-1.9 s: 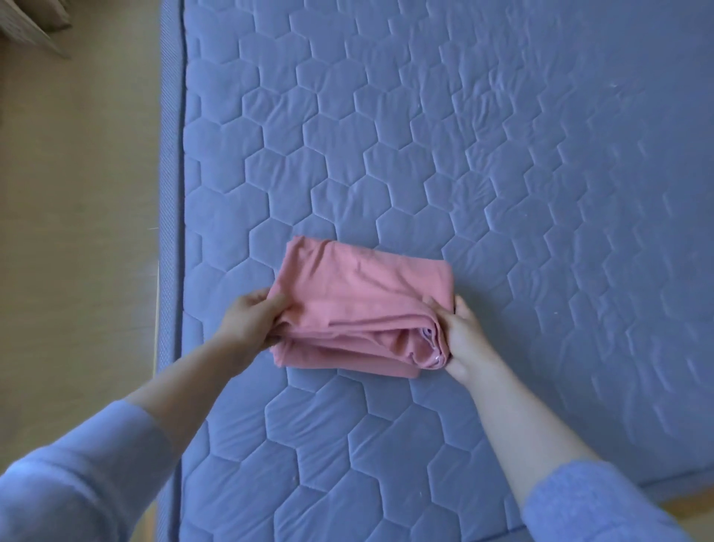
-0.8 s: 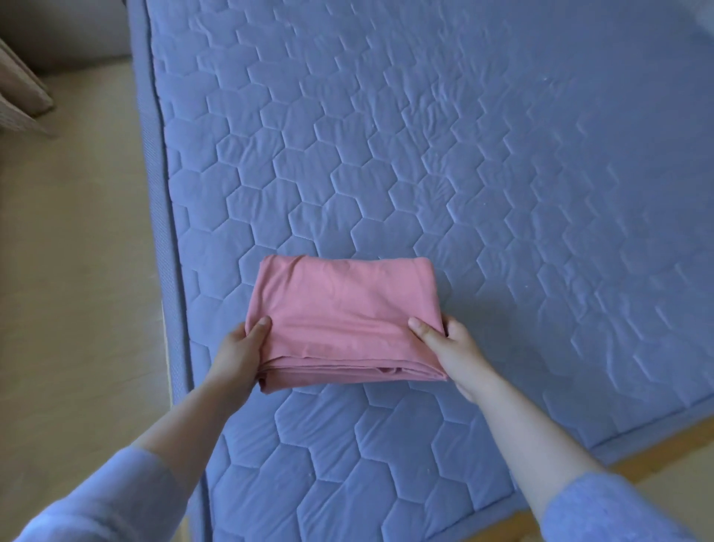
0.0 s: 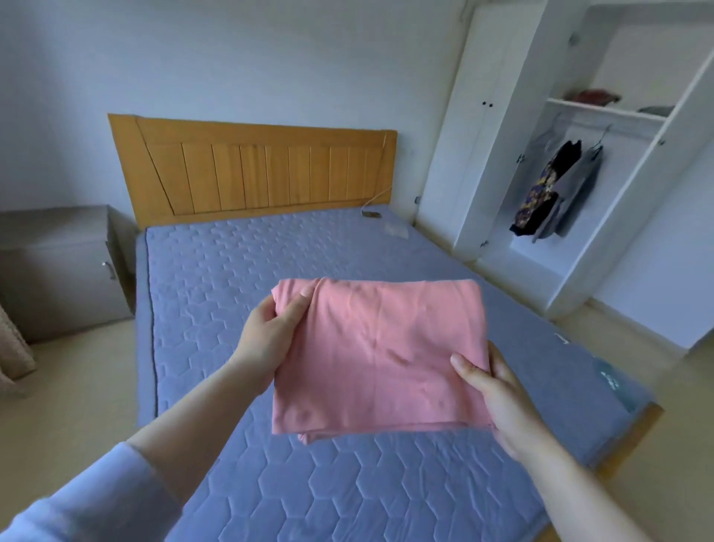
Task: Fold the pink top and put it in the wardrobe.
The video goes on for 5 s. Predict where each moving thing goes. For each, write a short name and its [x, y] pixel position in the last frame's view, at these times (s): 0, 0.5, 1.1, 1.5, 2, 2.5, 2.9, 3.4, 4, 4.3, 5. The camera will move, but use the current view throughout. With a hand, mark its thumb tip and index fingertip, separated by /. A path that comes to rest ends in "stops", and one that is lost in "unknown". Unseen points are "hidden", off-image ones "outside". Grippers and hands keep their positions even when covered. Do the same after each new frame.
folded pink top: [382, 358] [626, 306] outside outside outside outside outside outside outside outside outside
left hand: [307, 283]/[310, 296] [527, 119]/[536, 145] outside outside outside outside outside outside outside outside outside
right hand: [453, 360]/[451, 341] outside/[667, 312] outside outside outside outside outside outside outside outside outside

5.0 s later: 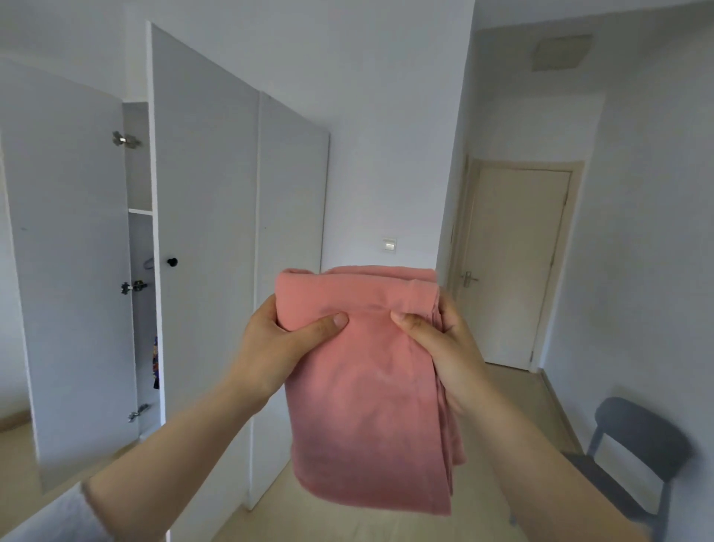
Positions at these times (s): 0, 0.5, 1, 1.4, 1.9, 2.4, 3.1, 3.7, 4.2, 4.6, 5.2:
folded pink top: [366, 386] [312, 326] [231, 310] [204, 292] [113, 287] [48, 271] [35, 247] [102, 230] [153, 226] [170, 217] [198, 198]
left hand: [343, 319]/[319, 283] [296, 284]/[270, 264] [215, 273]/[187, 265] [190, 262]/[154, 253] [92, 257]/[56, 246] [26, 242]/outside [20, 222]/[0, 217] [91, 209]/[89, 203] [143, 207]/[150, 205] [161, 199]/[176, 200] [191, 187]/[195, 192]
right hand: [393, 312]/[400, 290] [326, 278]/[326, 267] [238, 269]/[239, 261] [208, 254]/[201, 248] [116, 249]/[109, 243] [53, 238]/[51, 232] [44, 222]/[48, 217] [110, 209]/[117, 204] [161, 206]/[167, 201] [174, 196]/[182, 193] [194, 185]/[207, 184]

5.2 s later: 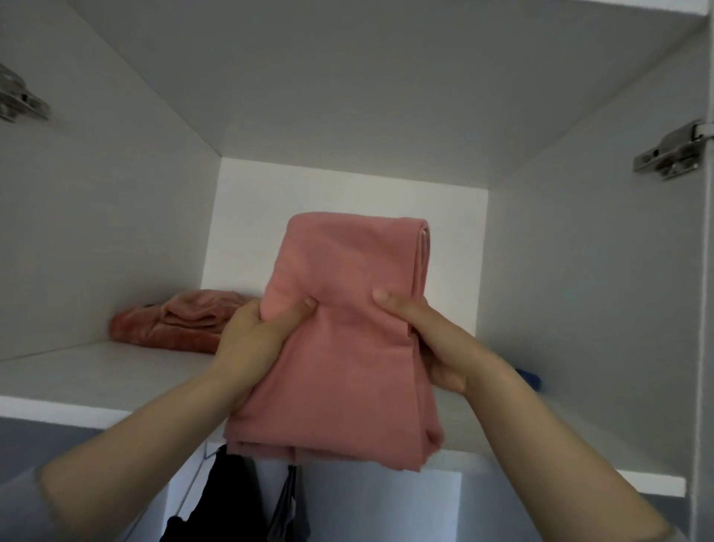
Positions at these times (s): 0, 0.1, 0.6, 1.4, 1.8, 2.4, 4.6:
folded pink top: [344, 341] [340, 337] [345, 290] [334, 310] [330, 328] [334, 329] [332, 319]
left hand: [316, 296]/[303, 310] [308, 293]/[300, 309] [327, 261]/[314, 251] [321, 285]/[310, 270] [321, 303]/[306, 298] [337, 337]/[334, 308] [339, 340]/[340, 318]
right hand: [370, 295]/[367, 284] [361, 334]/[367, 305] [373, 264]/[371, 269] [363, 288]/[359, 298] [350, 314]/[348, 322] [341, 307]/[341, 300] [381, 314]/[372, 312]

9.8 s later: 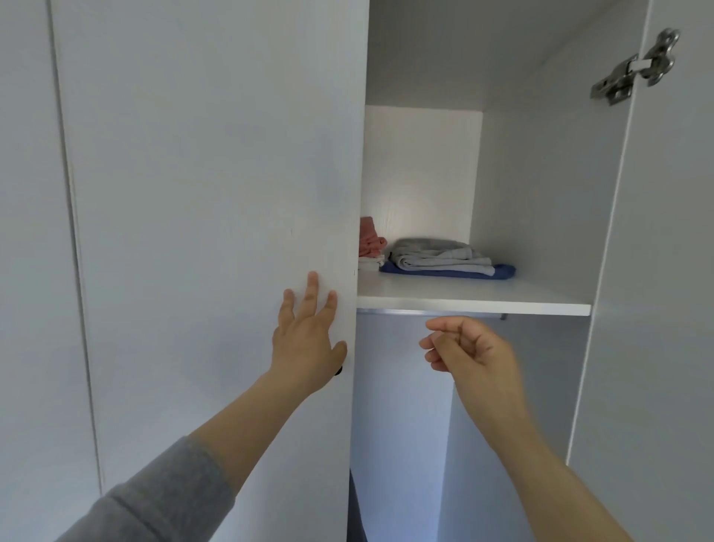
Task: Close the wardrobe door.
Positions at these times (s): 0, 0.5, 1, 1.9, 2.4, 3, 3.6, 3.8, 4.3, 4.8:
white wardrobe door with black knob: [218, 268] [189, 310] stops
white wardrobe door with black knob: [656, 279] [656, 279] [656, 279] outside outside [541, 309] [501, 273] stops
left hand: [343, 337]/[331, 287] [399, 356]/[399, 328] outside outside [614, 480]/[615, 442] [363, 403]/[363, 377] [297, 382]/[298, 359] [295, 377]/[296, 356] [297, 376]/[297, 354] [292, 379]/[293, 356]
right hand: [439, 339]/[427, 328] [518, 359]/[505, 345] outside outside outside [451, 385]/[474, 403] [364, 324]/[381, 334] [364, 319]/[378, 328] [348, 325]/[362, 308] [355, 360]/[373, 328]

